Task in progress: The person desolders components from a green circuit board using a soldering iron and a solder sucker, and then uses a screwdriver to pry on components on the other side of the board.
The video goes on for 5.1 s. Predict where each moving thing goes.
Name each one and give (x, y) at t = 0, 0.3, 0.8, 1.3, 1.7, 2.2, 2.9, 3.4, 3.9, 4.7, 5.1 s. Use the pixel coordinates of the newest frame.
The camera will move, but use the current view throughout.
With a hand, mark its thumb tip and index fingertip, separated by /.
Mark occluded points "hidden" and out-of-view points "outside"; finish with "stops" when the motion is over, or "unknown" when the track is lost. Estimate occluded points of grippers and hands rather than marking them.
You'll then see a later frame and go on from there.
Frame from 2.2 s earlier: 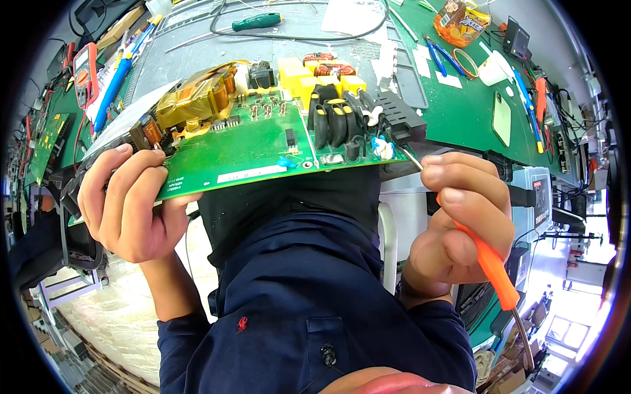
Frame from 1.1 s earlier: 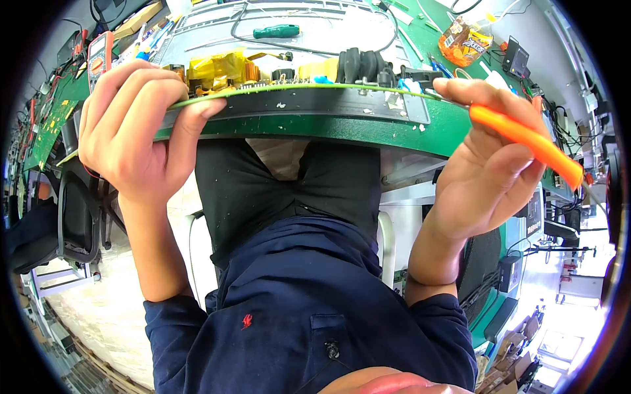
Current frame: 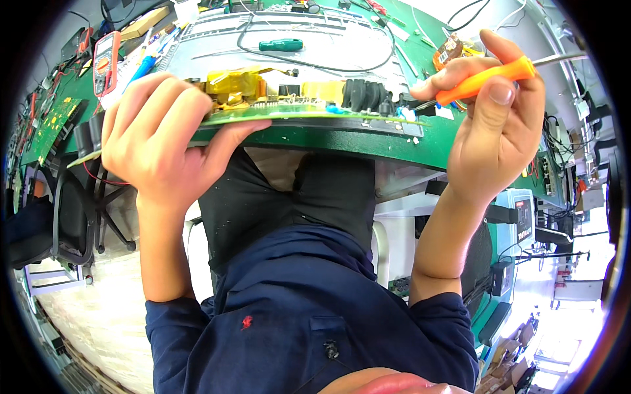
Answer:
green circuit board: (258, 108) (269, 131) (287, 135) (286, 138) (287, 139) (285, 139) (286, 142) (284, 153) (284, 155) (290, 139) (286, 136)
orange-handled screwdriver: (485, 81) (487, 127) (497, 219) (485, 203) (488, 174) (477, 209) (475, 238) (476, 189) (455, 177) (454, 150) (446, 165)
left hand: (254, 114)/(203, 106) (244, 138)/(204, 143) (245, 146)/(208, 149) (242, 149)/(209, 155) (240, 150)/(208, 157) (241, 151)/(209, 161) (228, 159)/(210, 167) (219, 166)/(209, 171) (224, 169)/(209, 175) (220, 146)/(204, 154) (225, 146)/(203, 155)
right hand: (514, 86)/(484, 38) (526, 149)/(505, 87) (524, 261)/(538, 205) (506, 237)/(509, 179) (516, 200)/(505, 128) (493, 247)/(497, 187) (489, 290)/(513, 238) (496, 204)/(496, 179) (471, 183)/(468, 168) (471, 158)/(464, 136) (464, 175)/(456, 154)

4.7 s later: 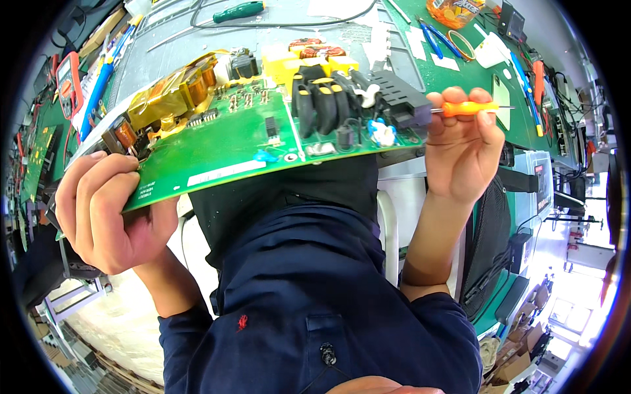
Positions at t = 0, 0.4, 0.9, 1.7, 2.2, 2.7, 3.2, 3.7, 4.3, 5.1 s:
green circuit board: (235, 123) (233, 120) (228, 114) (228, 117) (225, 109) (220, 105) (213, 97) (200, 111) (203, 133) (202, 126)
orange-handled screwdriver: (465, 108) (457, 128) (458, 128) (458, 102) (457, 102) (455, 109) (448, 99) (441, 111) (446, 117) (438, 125)
left hand: (152, 155)/(131, 173) (157, 154)/(130, 175) (146, 155)/(127, 172) (158, 151)/(128, 172) (145, 147)/(121, 161) (142, 141)/(115, 156) (136, 142)/(115, 157) (130, 151)/(110, 168) (148, 164)/(116, 183) (127, 163)/(111, 174)
right hand: (489, 118)/(478, 90) (480, 141)/(469, 114) (485, 139)/(470, 112) (484, 102)/(485, 75) (461, 100)/(479, 84) (422, 122)/(472, 93) (371, 106)/(466, 78) (370, 101)/(467, 92) (370, 113)/(473, 95) (381, 121)/(463, 103)

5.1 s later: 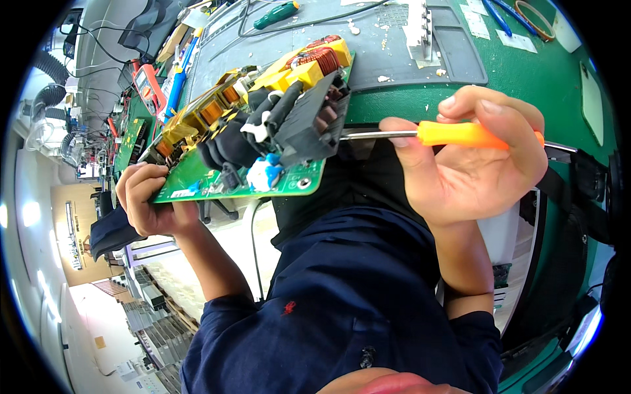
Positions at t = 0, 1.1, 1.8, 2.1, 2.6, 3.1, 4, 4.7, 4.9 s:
green circuit board: (235, 136) (213, 55) (206, 66) (176, 68) (162, 71) (181, 61) (177, 67) (174, 83) (171, 85)
orange-handled screwdriver: (461, 135) outside outside outside outside outside hidden hidden hidden
left hand: (172, 169)/(160, 177) (154, 73)/(129, 82) (157, 83)/(129, 96) (142, 75)/(113, 54) (231, 1)/outside outside outside (203, 0)/outside (206, 14)/(171, 11)
right hand: (389, 129)/(494, 97) outside (336, 4)/outside outside outside outside unknown

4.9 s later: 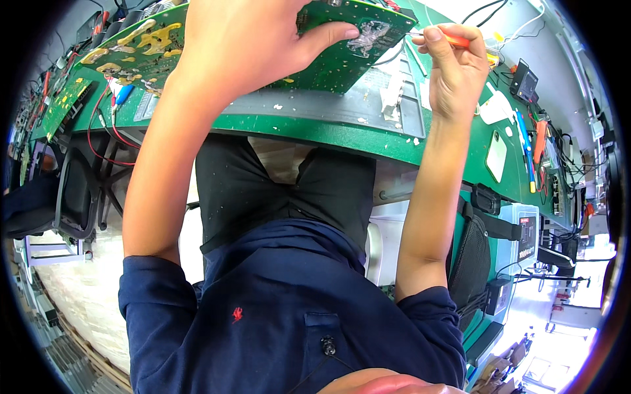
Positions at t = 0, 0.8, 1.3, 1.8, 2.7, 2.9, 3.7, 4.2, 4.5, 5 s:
green circuit board: (254, 47) (259, 63) (267, 69) (261, 66) (262, 45) (265, 49) (264, 49) (265, 51) (271, 53) (292, 33)
orange-handled screwdriver: (456, 41) (452, 67) (453, 69) (456, 81) (405, 42) (407, 41) (407, 46) (402, 45) (405, 43) (402, 31)
left hand: (342, 29)/outside (335, 54)/(292, 44) (337, 61)/(298, 45) (335, 48)/(292, 34) (341, 0)/outside (341, 2)/outside (337, 1)/outside (331, 2)/outside outside outside
right hand: (434, 34)/(442, 29) (430, 58)/(436, 55) (433, 57)/(438, 58) (440, 63)/(445, 65) (409, 27)/(395, 4) (417, 23)/(404, 6) (417, 22)/(404, 9) (406, 20)/(394, 11) (408, 14)/(393, 3) (389, 17)/outside

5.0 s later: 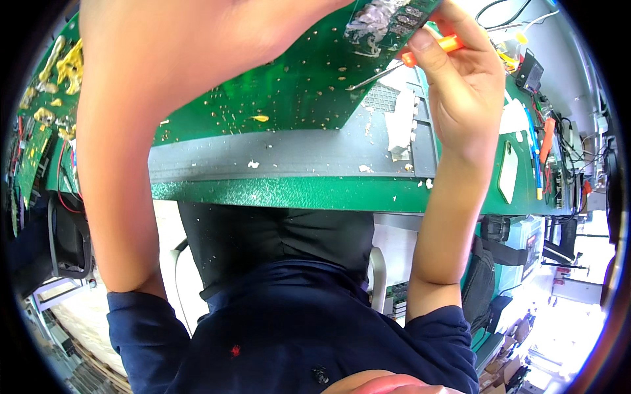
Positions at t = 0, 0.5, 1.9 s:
green circuit board: (251, 69) (271, 58) (268, 28)
right hand: (414, 28)/outside (412, 24)/outside outside

